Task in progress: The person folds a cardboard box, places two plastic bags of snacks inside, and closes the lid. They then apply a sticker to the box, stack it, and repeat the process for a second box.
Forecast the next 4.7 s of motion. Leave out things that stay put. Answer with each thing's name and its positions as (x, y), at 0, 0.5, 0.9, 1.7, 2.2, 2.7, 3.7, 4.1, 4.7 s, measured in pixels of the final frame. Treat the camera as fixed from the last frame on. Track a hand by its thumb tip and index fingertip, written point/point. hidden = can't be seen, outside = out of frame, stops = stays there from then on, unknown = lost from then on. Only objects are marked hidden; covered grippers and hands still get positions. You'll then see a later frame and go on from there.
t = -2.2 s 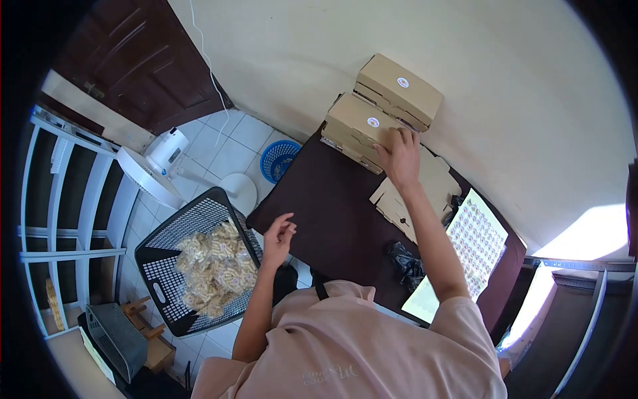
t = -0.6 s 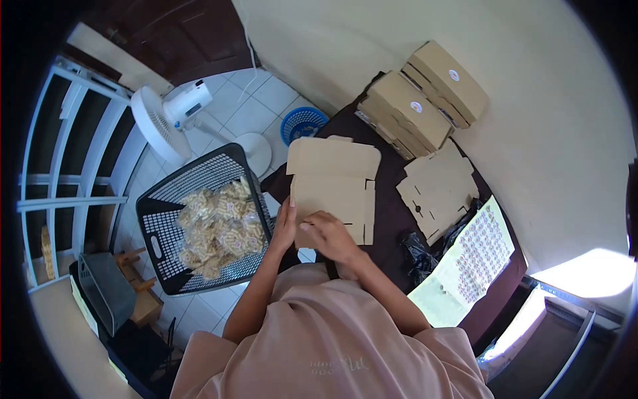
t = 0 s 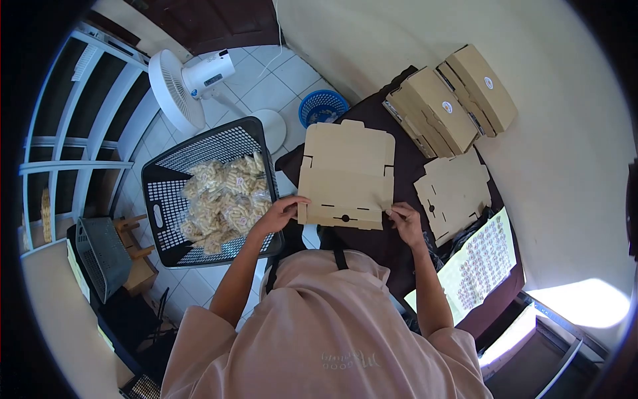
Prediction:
brown cardboard box: (347, 176) (348, 174) (347, 176) (344, 173) (344, 169) (345, 170) (347, 174) (374, 142) (388, 137)
left hand: (300, 210)/(309, 201) (312, 204)/(317, 198) (315, 207)/(317, 203) (327, 209)/(317, 207) (324, 212)/(320, 205) (328, 213)/(329, 200) (315, 179)/(312, 175) (344, 140)/(341, 130) (247, 179)/(241, 172)
right hand: (389, 214)/(387, 207) (375, 210)/(373, 205) (365, 220)/(366, 213) (362, 214)/(371, 208) (365, 211)/(370, 205) (375, 173)/(389, 162) (387, 167)/(388, 170) (404, 151)/(411, 145) (422, 146)/(425, 147)

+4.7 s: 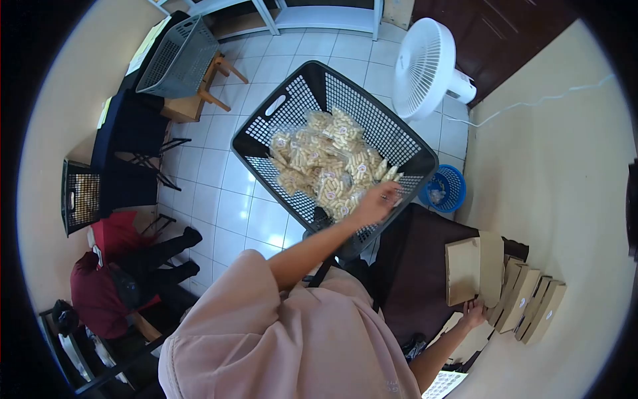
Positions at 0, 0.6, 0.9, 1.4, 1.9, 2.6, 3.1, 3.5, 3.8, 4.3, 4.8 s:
clear plastic bag of snacks: hidden hidden (294, 130) (322, 187) (356, 210) (460, 281) (463, 274) (466, 275) (466, 275) (466, 275) (475, 276)
clear plastic bag of snacks: hidden hidden hidden hidden (294, 149) (307, 137) (416, 205) (441, 249) (451, 263) (430, 288) (466, 271)
left hand: (396, 197)/(399, 188) (282, 131)/(286, 127) (289, 124)/(287, 123) (307, 168)/(313, 165) (281, 158)/(286, 152) (295, 126)/(298, 123) (403, 189)/(407, 185) (443, 229)/(440, 232) (459, 239)/(456, 235) (429, 296)/(432, 286) (470, 267)/(473, 249)
right hand: (483, 298)/(481, 300) (435, 283)/(440, 281) (386, 217)/(392, 215) (329, 192)/(338, 194) (366, 225)/(376, 219) (463, 294)/(472, 293) (461, 288)/(479, 289) (464, 280)/(472, 275) (437, 277)/(439, 266) (443, 292)/(442, 286) (472, 285)/(472, 280)

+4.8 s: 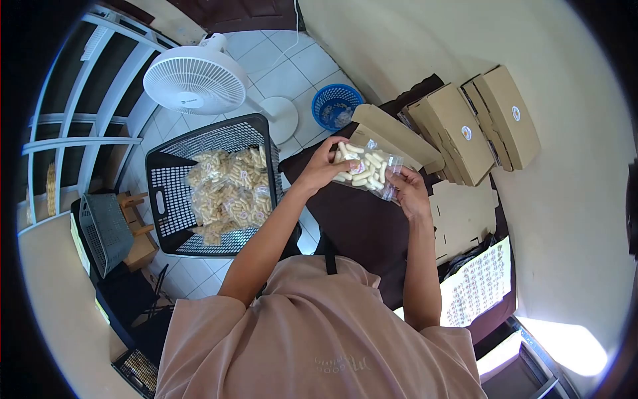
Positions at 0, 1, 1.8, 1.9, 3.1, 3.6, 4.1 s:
brown cardboard box: (391, 145) (391, 145) (391, 145) (391, 145) (391, 145) (389, 157) (387, 157)
clear plastic bag of snacks: (379, 163) (385, 148) (389, 186) (388, 186) (395, 173) (393, 182) (393, 182)
clear plastic bag of snacks: (365, 169) (298, 181) (353, 160) (356, 158) (361, 162) (364, 163) (359, 163)
left hand: (357, 164)/(350, 144) (297, 154)/(297, 150) (352, 137)/(341, 126) (355, 138)/(343, 126) (369, 189)/(378, 166) (373, 184)/(380, 162) (359, 135)/(350, 120)
right hand: (387, 173)/(385, 167) (407, 153)/(405, 154) (387, 157)/(378, 146) (393, 154)/(387, 140) (384, 175)/(396, 174) (421, 171)/(427, 171) (417, 166)/(421, 168)

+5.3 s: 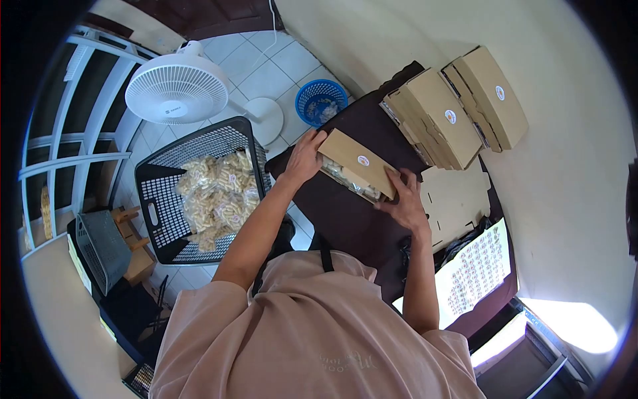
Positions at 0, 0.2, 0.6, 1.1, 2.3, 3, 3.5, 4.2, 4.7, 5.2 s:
brown cardboard box: (359, 166) (353, 164) (350, 165) (348, 167) (349, 167) (426, 129) (453, 117) stops
brown cardboard box: (454, 201) (454, 201) (454, 201) (454, 201) (454, 201) (454, 201) (454, 201) (414, 213) (366, 207) (340, 183)
left hand: (320, 151)/(323, 140) (319, 156)/(324, 141) (314, 168)/(317, 148) (314, 168)/(316, 149) (327, 174)/(311, 157) (271, 152)/(284, 147) (321, 179)/(322, 174) (326, 200)/(337, 187) (321, 205)/(327, 193) (290, 196)/(296, 191)
right hand: (381, 197)/(389, 169) (351, 193)/(360, 169) (348, 190)/(355, 176) (347, 191)/(354, 178) (349, 190)/(368, 160) (428, 184)/(449, 143) (463, 162)/(476, 164) (373, 233)/(375, 227) (327, 249)/(324, 243) (385, 226)/(374, 212)

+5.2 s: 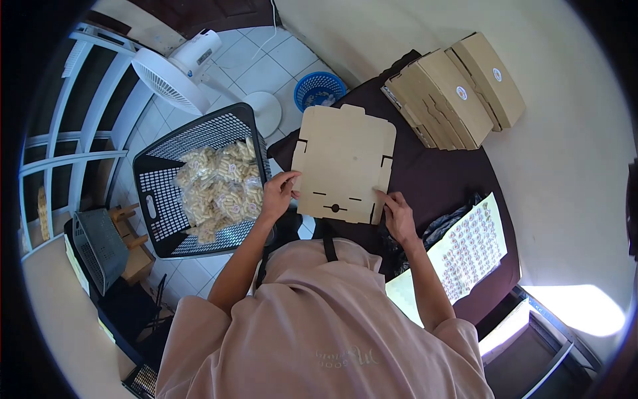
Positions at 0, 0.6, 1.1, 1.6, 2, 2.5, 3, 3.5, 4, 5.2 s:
brown cardboard box: (344, 165) (342, 158) (343, 150) (342, 146) (346, 148) (346, 151) (346, 148) (347, 155) (349, 155) (352, 148)
left hand: (294, 179)/(299, 174) (293, 195)/(303, 178) (305, 187)/(305, 174) (311, 186)/(303, 165) (311, 189)/(308, 174) (312, 181)/(305, 176) (308, 172)/(303, 162) (308, 189)/(313, 177) (317, 200)/(318, 189) (322, 192)/(320, 144)
right hand: (390, 208)/(379, 193) (383, 198)/(377, 192) (389, 188)/(380, 187) (375, 192)/(370, 188) (369, 195)/(368, 191) (362, 189)/(364, 192) (361, 190)/(369, 185) (364, 191)/(372, 194) (362, 193)/(369, 194) (381, 155)/(386, 145)

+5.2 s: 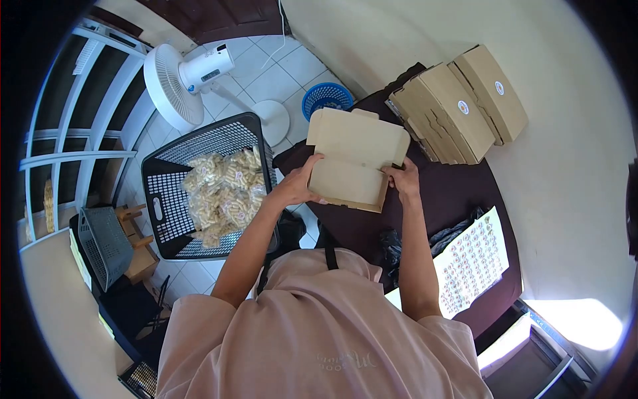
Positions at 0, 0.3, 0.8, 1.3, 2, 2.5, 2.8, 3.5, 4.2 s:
brown cardboard box: (355, 161) (379, 149) (386, 138) stops
clear plastic bag of snacks: hidden hidden hidden (197, 213) (178, 212) (202, 233) (212, 254) (284, 223) (373, 136)
clear plastic bag of snacks: hidden hidden hidden hidden hidden hidden hidden (223, 187) (204, 194)
left hand: (325, 203)/(324, 156) (342, 173)/(343, 127) (273, 191)/(263, 172) (208, 210)/(210, 222) (184, 233)/(186, 233) (193, 224)/(196, 223) (212, 239)/(217, 236) (219, 179)/(223, 187) (191, 207)/(192, 199)
right hand: (384, 168)/(389, 159) (412, 160)/(416, 158) (427, 172)/(434, 175) (354, 191)/(357, 186) (181, 222)/(187, 208) (215, 243)/(213, 229) (221, 247)/(225, 244) (293, 223)/(292, 231) (386, 141)/(385, 137)

